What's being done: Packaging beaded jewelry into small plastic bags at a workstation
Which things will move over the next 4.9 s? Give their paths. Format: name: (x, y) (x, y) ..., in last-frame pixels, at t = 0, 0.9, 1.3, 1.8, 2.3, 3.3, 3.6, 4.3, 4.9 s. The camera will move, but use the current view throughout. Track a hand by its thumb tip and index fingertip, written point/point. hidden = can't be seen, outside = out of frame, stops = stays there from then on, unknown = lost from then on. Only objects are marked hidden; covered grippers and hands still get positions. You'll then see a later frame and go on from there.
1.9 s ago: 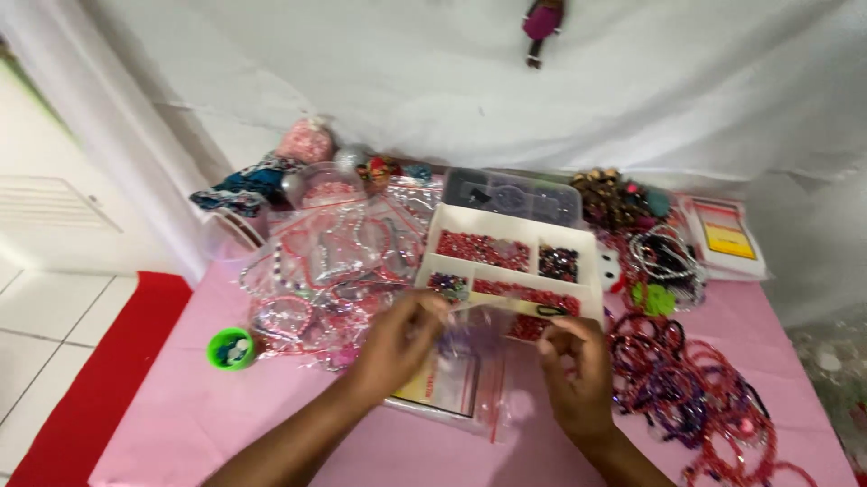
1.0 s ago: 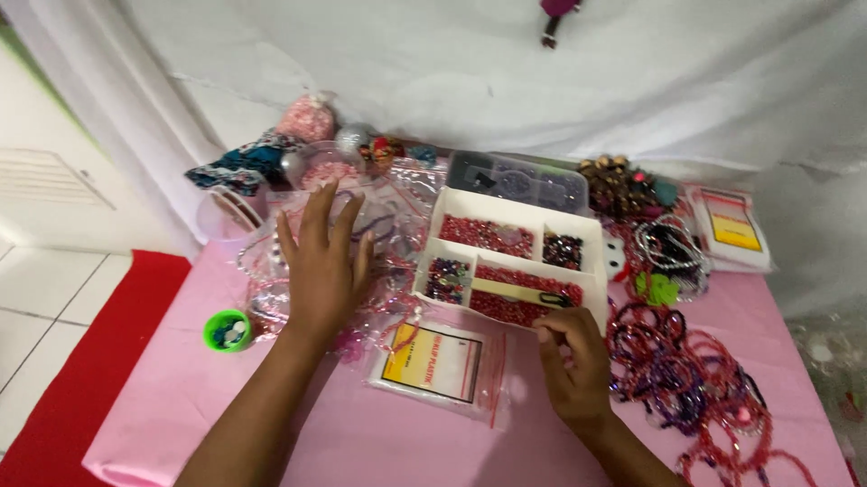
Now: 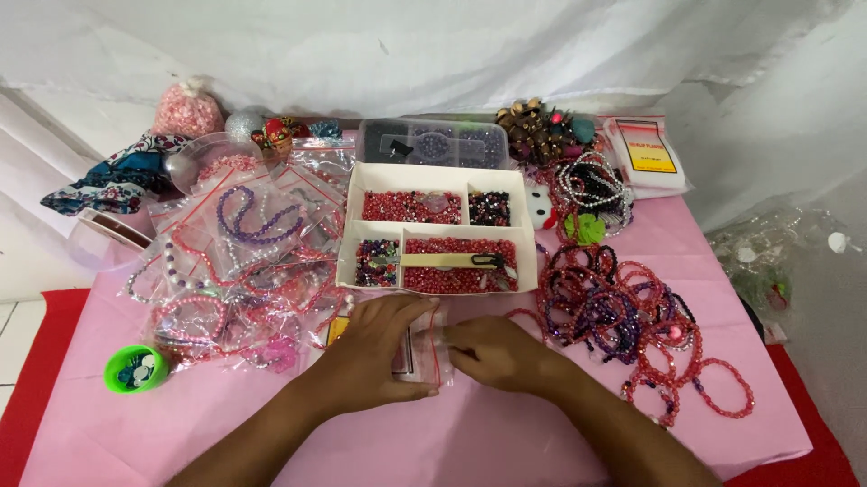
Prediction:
small empty clear zip bag: (428, 345) (468, 310) (432, 294) (404, 300) (423, 330) (420, 334) (421, 331) (424, 341) (403, 328)
left hand: (436, 394)/(435, 306) (433, 393)/(435, 306) (400, 315)/(413, 307) (382, 301)/(355, 269) (434, 361)/(418, 359) (401, 331)/(386, 336) (403, 328)/(390, 336) (425, 350)/(405, 356) (354, 282)/(361, 299)
right hand: (452, 353)/(429, 347) (494, 280)/(493, 288) (481, 286)/(465, 288) (456, 311)/(466, 320) (429, 351)/(447, 357) (439, 336)/(451, 341) (442, 334)/(443, 330) (427, 344)/(432, 349) (416, 366)/(416, 323)

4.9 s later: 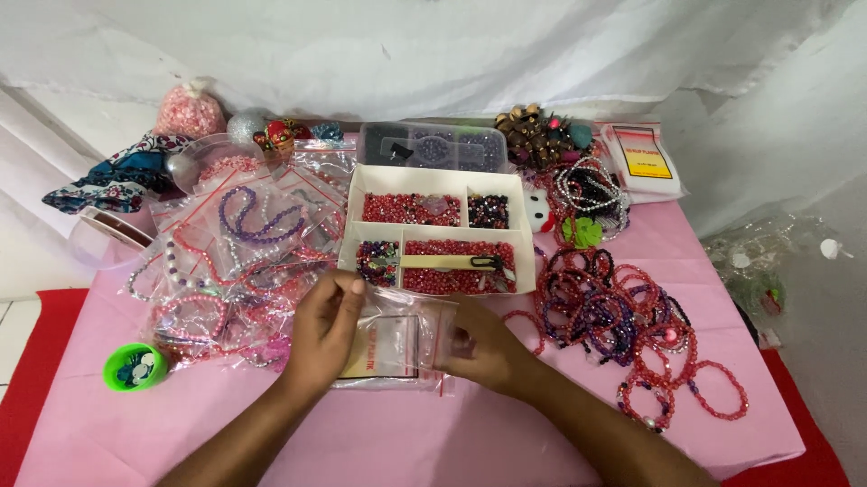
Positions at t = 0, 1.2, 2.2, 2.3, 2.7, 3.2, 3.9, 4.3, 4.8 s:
small empty clear zip bag: (404, 329) (430, 327) (433, 338) (437, 339) (433, 340) (429, 339) (439, 340) (412, 326) (412, 326)
bunch of purple and red bead bracelets: (606, 323) (606, 323) (657, 306) (683, 295) (686, 309) (660, 342) (635, 326) stops
black bead bracelet: hidden hidden (596, 333) (596, 333) (596, 333) (595, 334) (563, 284) (455, 343) (437, 331)
left hand: (356, 282)/(362, 300) (420, 333)/(418, 320) (419, 355)/(426, 337) (417, 353)/(425, 336) (404, 362)/(420, 335) (401, 357)/(418, 335) (429, 386)/(433, 321) (443, 369)/(452, 360) (389, 318)/(413, 322)
right hand: (416, 367)/(417, 324) (436, 335)/(434, 335) (645, 289)/(633, 274) (675, 275)/(662, 259) (673, 287)/(660, 270) (611, 300)/(606, 303) (585, 278)/(581, 279) (481, 320)/(475, 324) (473, 343)/(464, 325)

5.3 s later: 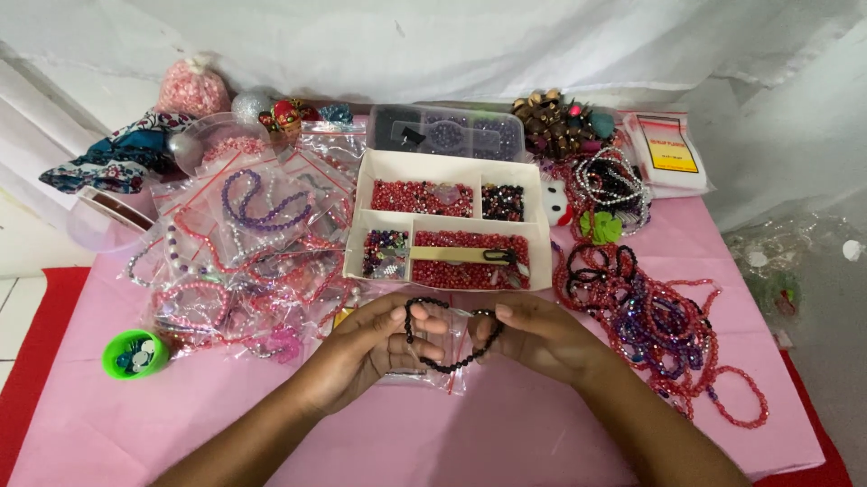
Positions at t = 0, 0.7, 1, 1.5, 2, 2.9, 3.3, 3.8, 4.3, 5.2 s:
black bead bracelet: (451, 334) (453, 320) (466, 327) (459, 334) (453, 335) (440, 336) (440, 340) (442, 342) (445, 349) (454, 359)
left hand: (402, 314)/(432, 309) (411, 315)/(431, 305) (440, 348)/(449, 321) (450, 362)/(450, 350) (453, 365)/(453, 361) (443, 350)/(432, 344) (448, 355)/(434, 349) (451, 356)/(439, 348) (441, 349)/(434, 346) (445, 347)/(439, 331)
right hand: (498, 309)/(482, 333) (506, 319)/(471, 299) (492, 324)/(466, 320) (475, 335)/(458, 335) (465, 336)/(449, 331) (454, 340)/(449, 344) (451, 347)/(451, 353) (455, 348)/(456, 352) (455, 349)/(456, 351) (457, 342)/(462, 348)

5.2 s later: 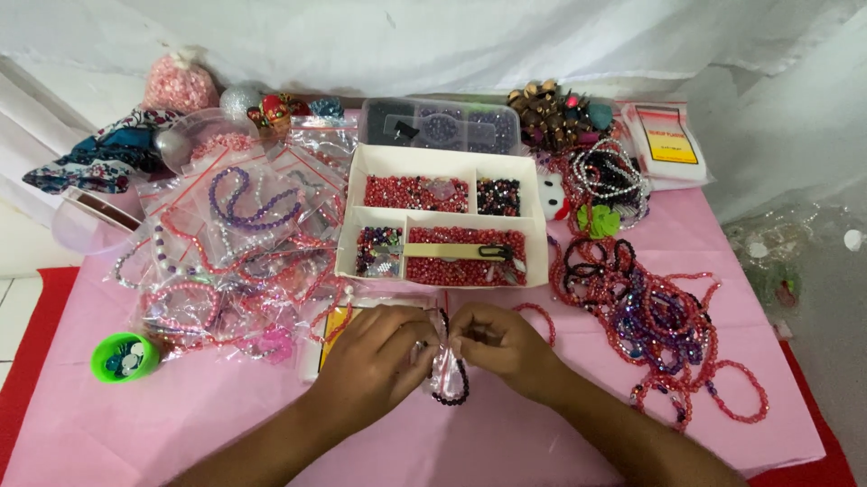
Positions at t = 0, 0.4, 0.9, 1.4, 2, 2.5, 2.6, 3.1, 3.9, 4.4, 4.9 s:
left hand: (438, 348)/(431, 332) (427, 345)/(429, 333) (459, 375)/(456, 362) (446, 365)/(444, 350) (438, 352)/(428, 347) (443, 358)/(430, 347) (446, 359)/(429, 354) (442, 355)/(436, 345) (425, 347)/(426, 351) stops
right hand: (451, 342)/(456, 348) (450, 360)/(465, 362) (455, 330)/(462, 341) (457, 330)/(444, 337) (454, 332)/(453, 331) (444, 348)/(445, 349) stops

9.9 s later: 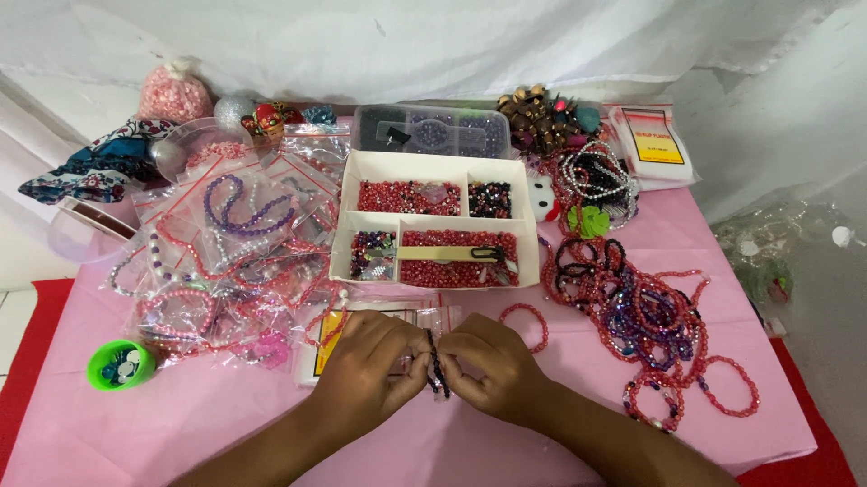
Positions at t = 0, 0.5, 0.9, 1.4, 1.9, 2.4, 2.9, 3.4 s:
left hand: (427, 352)/(422, 352) (425, 352)/(422, 354) (427, 356)/(423, 353) (411, 341)/(408, 345) (426, 356)/(421, 360) (424, 357)/(423, 352) (428, 359)/(423, 355) (423, 354)/(425, 354)

